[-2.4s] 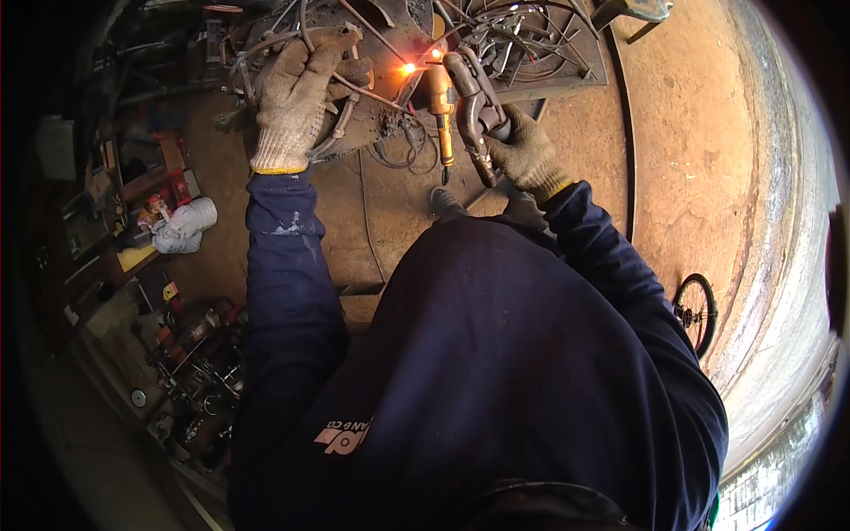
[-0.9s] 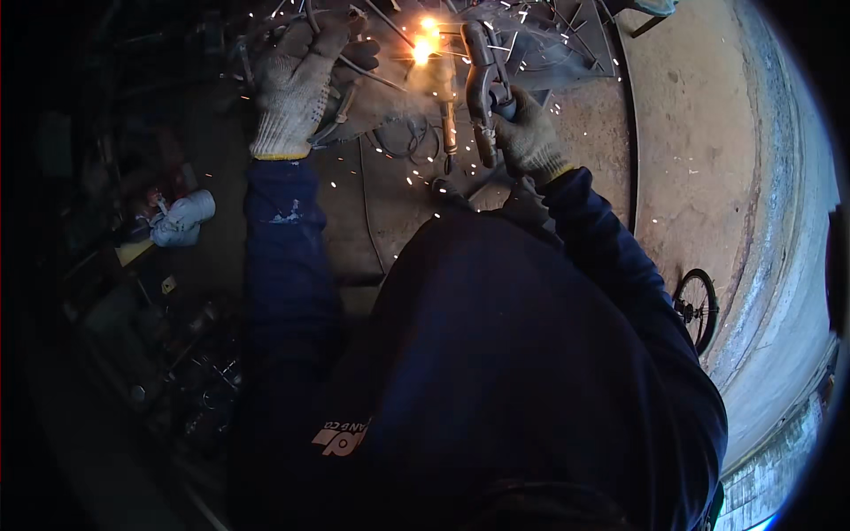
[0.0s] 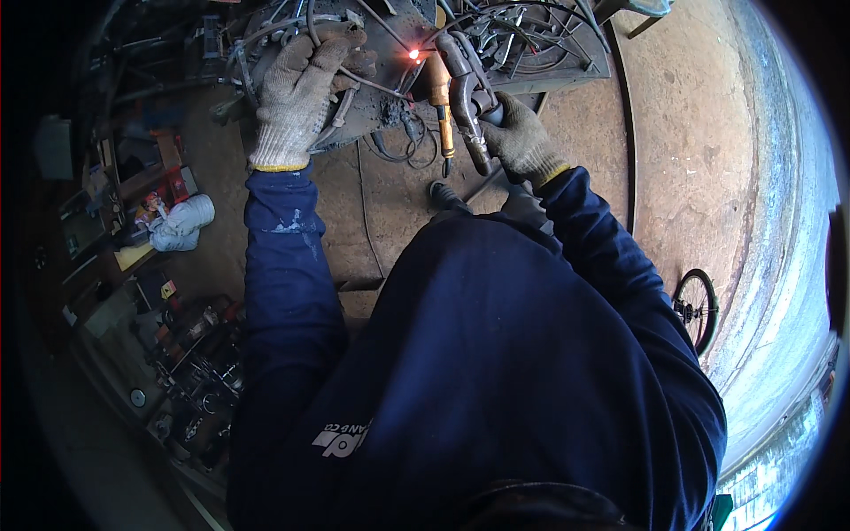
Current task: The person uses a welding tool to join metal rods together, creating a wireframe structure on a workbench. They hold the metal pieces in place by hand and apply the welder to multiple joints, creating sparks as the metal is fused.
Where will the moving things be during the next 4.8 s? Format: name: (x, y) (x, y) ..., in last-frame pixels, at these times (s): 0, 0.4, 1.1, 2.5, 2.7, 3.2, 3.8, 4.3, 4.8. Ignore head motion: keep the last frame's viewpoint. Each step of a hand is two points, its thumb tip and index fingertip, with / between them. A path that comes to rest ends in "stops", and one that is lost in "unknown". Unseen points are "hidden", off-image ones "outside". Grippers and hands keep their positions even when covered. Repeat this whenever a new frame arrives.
curved metal rod wireframe: (375, 27) (364, 28) (373, 18) outside (366, 12) (337, 28) (357, 24) (359, 25) (373, 21)
welding electrode holder: (469, 98) (471, 107) (498, 103) (594, 135) (615, 139) (585, 129) (540, 117) (521, 103) (508, 99)
left hand: (339, 46)/(349, 34) (342, 46)/(350, 33) (338, 41)/(345, 26) (345, 59)/(343, 10) (337, 73)/(329, 8) (363, 101)/(323, 31) (399, 81)/(352, 34) (386, 81)/(353, 30) (413, 83)/(360, 24)
right hand: (470, 126)/(479, 107) (470, 125)/(475, 111) (493, 131)/(503, 112) (582, 154)/(588, 137) (603, 151)/(605, 143) (576, 149)/(581, 133) (533, 148)/(539, 129) (517, 132)/(527, 111) (507, 128)/(520, 105)

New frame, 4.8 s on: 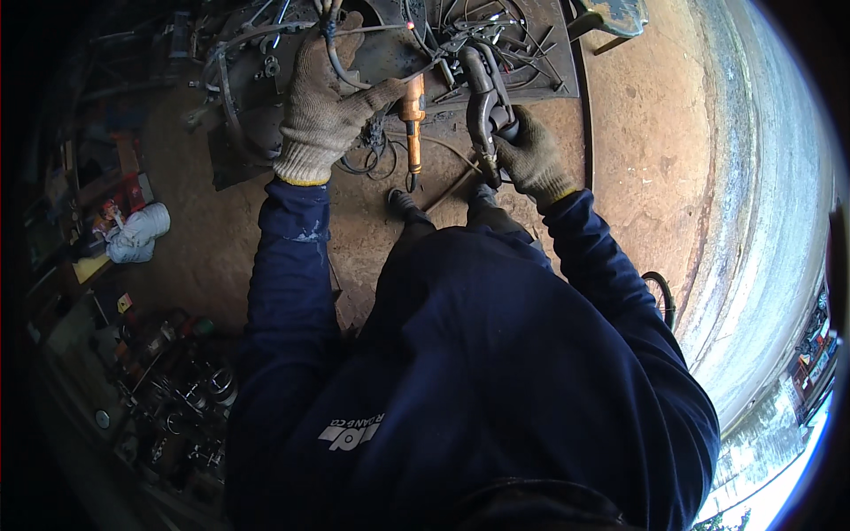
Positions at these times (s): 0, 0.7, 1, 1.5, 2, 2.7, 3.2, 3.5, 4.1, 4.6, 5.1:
curved metal rod wireframe: (372, 25) (351, 34) (343, 38) (370, 23) (372, 23) (340, 39) (369, 26) (376, 22) (362, 23) (383, 14) (383, 14)
left hand: (404, 92)/(356, 26) (375, 73)/(355, 19) (376, 90)/(351, 37) (401, 86)/(352, 21) (402, 87)/(355, 27) (393, 96)/(336, 25) (398, 91)/(348, 20) (400, 85)/(361, 21) (391, 84)/(342, 30) (414, 73)/(369, 12) (405, 73)/(369, 14)
right hand: (484, 140)/(496, 118) (491, 142)/(479, 128) (485, 134)/(483, 119) (483, 133)/(491, 114) (481, 134)/(491, 113) (497, 137)/(490, 117) (487, 125)/(493, 112) (485, 128)/(491, 112) (489, 123)/(492, 111) (495, 123)/(499, 110) (493, 121)/(496, 103)

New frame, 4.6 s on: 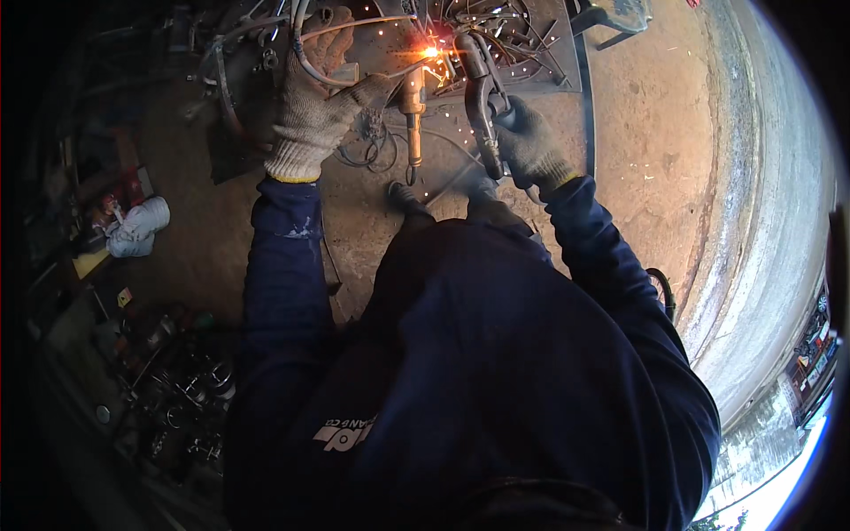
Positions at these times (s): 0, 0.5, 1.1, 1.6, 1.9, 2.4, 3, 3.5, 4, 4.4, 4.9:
curved metal rod wireframe: (359, 23) (359, 22) (299, 38) (345, 16) (340, 13) (344, 13) (339, 16) (345, 6) (354, 14) (362, 9) outside
welding electrode holder: (481, 101) (478, 100) (478, 99) (479, 98) (475, 100) (475, 101) (489, 95) (485, 94) (499, 99) (526, 106) (528, 96)
left hand: (391, 85)/(345, 20) (384, 84)/(345, 23) (381, 81)/(347, 29) (370, 65)/(324, 13) (368, 66)/(325, 14) (371, 63)/(327, 12) (371, 60)/(329, 10) (374, 54)/(329, 9) (373, 63)/(332, 12) (336, 35)/(331, 3) outside/(261, 1)
right hand: (483, 129)/(488, 114) (480, 127)/(485, 107) (480, 123)/(481, 107) (478, 123)/(481, 105) (478, 127)/(478, 108) (478, 127)/(479, 106) (487, 120)/(489, 97) (484, 113)/(484, 95) (493, 119)/(488, 105) (516, 117)/(510, 109) (517, 108)/(511, 103)

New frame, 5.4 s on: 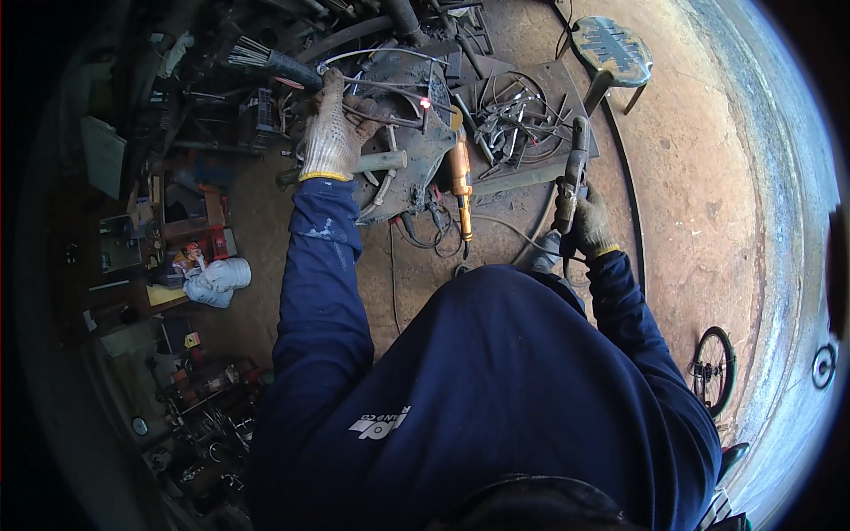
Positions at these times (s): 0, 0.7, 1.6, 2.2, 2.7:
curved metal rod wireframe: (382, 85) (385, 80) (392, 86) (388, 84) (253, 177)
welding electrode holder: (574, 175) (572, 172) (574, 170) (570, 150) outside
left hand: (334, 72)/(341, 91) (362, 92)/(355, 74) (325, 78)/(352, 102) (334, 116)/(354, 109) (249, 259)/(237, 218)
right hand: (569, 186)/(561, 180) (565, 186)/(560, 182) (568, 185)/(565, 179) (572, 164)/(567, 155) outside

